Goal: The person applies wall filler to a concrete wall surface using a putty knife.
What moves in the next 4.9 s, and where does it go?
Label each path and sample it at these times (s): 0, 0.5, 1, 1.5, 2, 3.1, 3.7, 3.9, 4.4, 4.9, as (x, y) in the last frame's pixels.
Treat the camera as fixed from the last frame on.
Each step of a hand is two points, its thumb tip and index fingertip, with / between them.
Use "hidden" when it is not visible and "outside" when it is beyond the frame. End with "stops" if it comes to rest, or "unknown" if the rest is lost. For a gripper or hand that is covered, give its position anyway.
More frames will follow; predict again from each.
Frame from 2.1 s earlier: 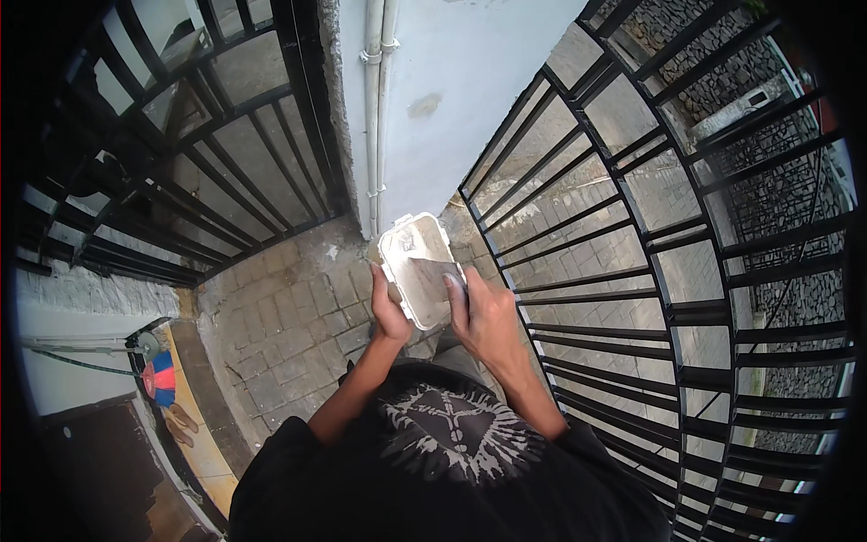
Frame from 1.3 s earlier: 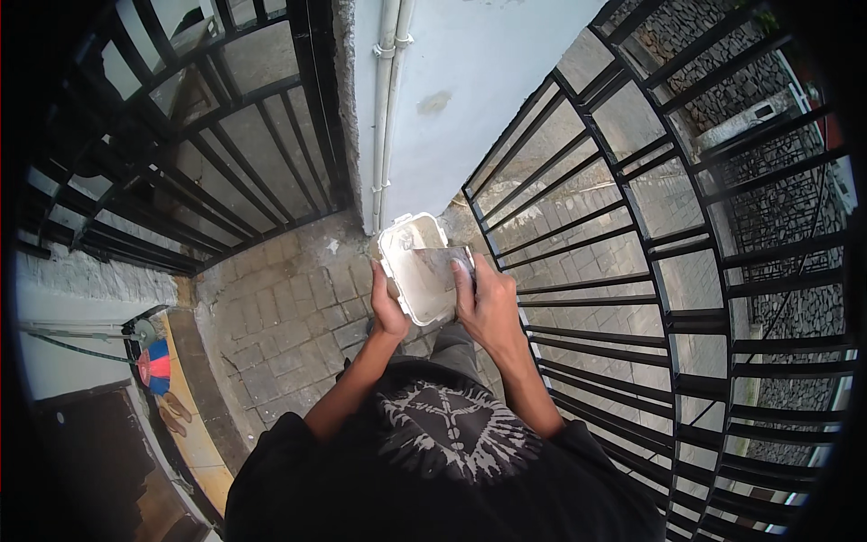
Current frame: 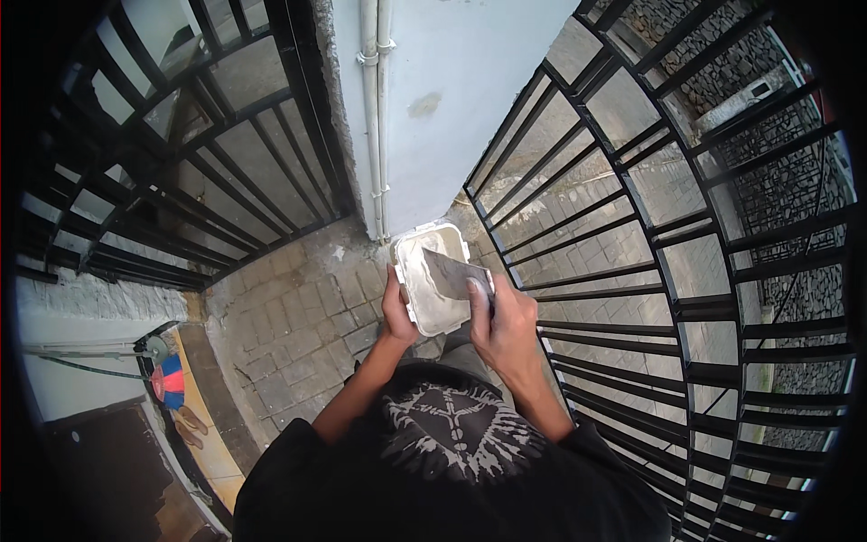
white plastic container of wall filler: (435, 279) (436, 277) (436, 280) (431, 269) (418, 263) (413, 266) (411, 264) (409, 266) (412, 263) (435, 278)
metal putty knife: (459, 278) (440, 269) (452, 286) (478, 269) (443, 271) (434, 278) (435, 285) (458, 270) (475, 287) (490, 266)
left hand: (386, 266)/(421, 252) (390, 266)/(422, 253) (386, 265)/(419, 252) (382, 257)/(412, 241) (372, 255)/(402, 235) (366, 255)/(398, 235) (364, 253)/(397, 236) (364, 256)/(399, 237) (360, 255)/(394, 232) (385, 261)/(421, 249)
right hand: (470, 283)/(477, 286) (442, 292)/(452, 292) (460, 291)/(467, 294) (481, 275)/(487, 276) (457, 277)/(464, 278) (445, 281)/(452, 275) (444, 292)/(450, 291) (475, 268)/(475, 272) (493, 303)/(492, 300) (512, 263)/(504, 274)

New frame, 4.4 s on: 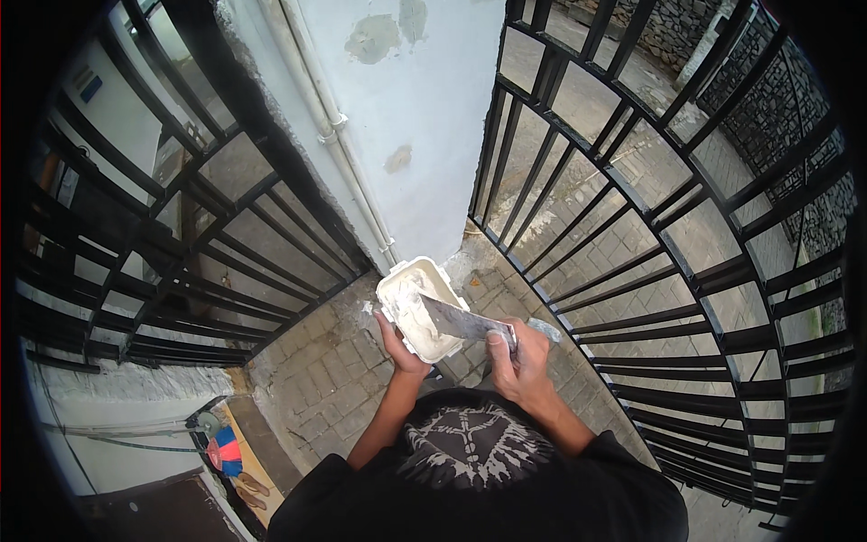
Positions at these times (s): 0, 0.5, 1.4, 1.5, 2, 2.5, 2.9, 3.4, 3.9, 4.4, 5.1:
white plastic container of wall filler: (421, 310) (445, 320) (452, 318) (449, 318) (449, 315) (447, 313) (446, 312) (434, 324) (434, 320) (453, 318) (441, 308)
metal putty knife: (467, 325) (485, 300) (486, 290) (488, 289) (487, 284) (496, 277) (508, 268) (464, 332) (492, 324) (475, 288) (475, 298)
left hand: (371, 314)/(399, 286) (395, 315)/(427, 296) stops
right hand: (486, 336)/(486, 334) (503, 293)/(500, 304) (504, 282)/(507, 287) (506, 282)/(513, 288) (506, 270)/(509, 283) (517, 259)/(522, 278) (533, 259)/(528, 276) (520, 339)/(479, 340) (546, 334)/(505, 328) (515, 288)/(496, 277) (507, 301)/(493, 290)

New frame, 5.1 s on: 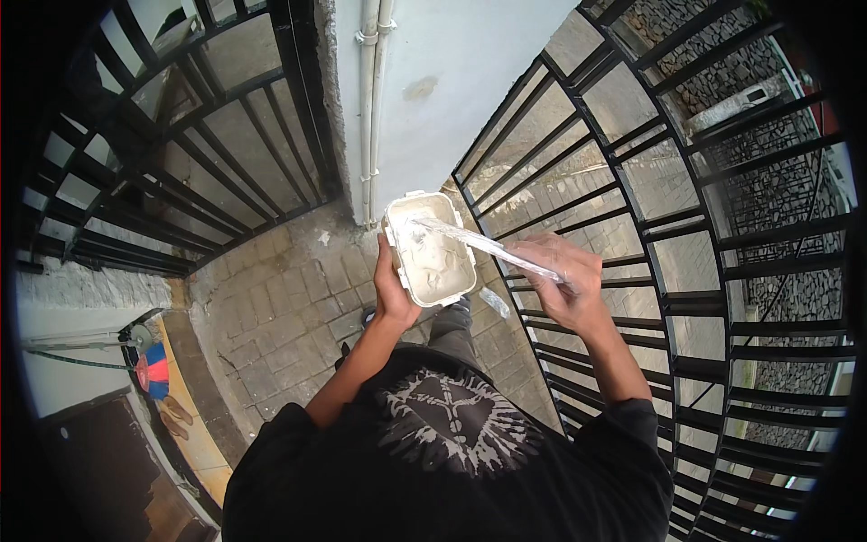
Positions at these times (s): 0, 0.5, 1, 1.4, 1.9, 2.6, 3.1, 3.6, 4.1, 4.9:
metal putty knife: (488, 245) (489, 235) (492, 243) (493, 247) (483, 223) (482, 252) (481, 254) (494, 221) (477, 254) (486, 218)
right hand: (520, 258)/(511, 242) (518, 250)/(509, 236) (522, 245)/(524, 249) (518, 251)/(518, 255) (512, 235)/(506, 220) (509, 247)/(516, 240) (506, 253)/(512, 244) (517, 232)/(527, 250) (503, 252)/(506, 246) (511, 229)/(514, 219)

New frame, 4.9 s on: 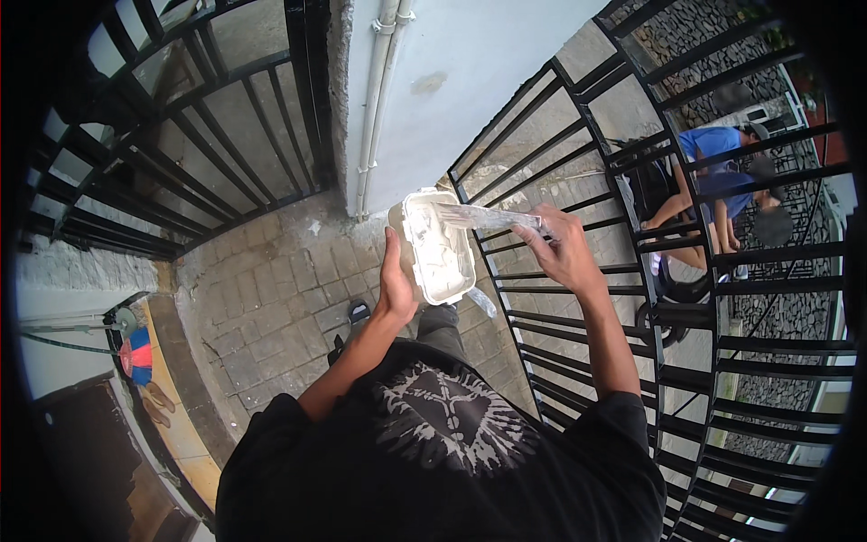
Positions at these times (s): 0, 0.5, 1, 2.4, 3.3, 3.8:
white plastic container of wall filler: (436, 247) (424, 243) (406, 231) (492, 178) (416, 154) (379, 146)
metal putty knife: (490, 220) (502, 236) (493, 256) (557, 210) (489, 162) (534, 114)
left hand: (388, 229)/(423, 216) (376, 232)/(407, 212) (374, 217)/(401, 207) (475, 160)/(491, 158) (388, 121)/(416, 125) (345, 119)/(376, 116)
right hand: (515, 232)/(518, 222) (530, 246)/(522, 262) (503, 280)/(488, 286) (565, 223)/(547, 218) (500, 191)/(486, 184) (542, 140)/(525, 131)

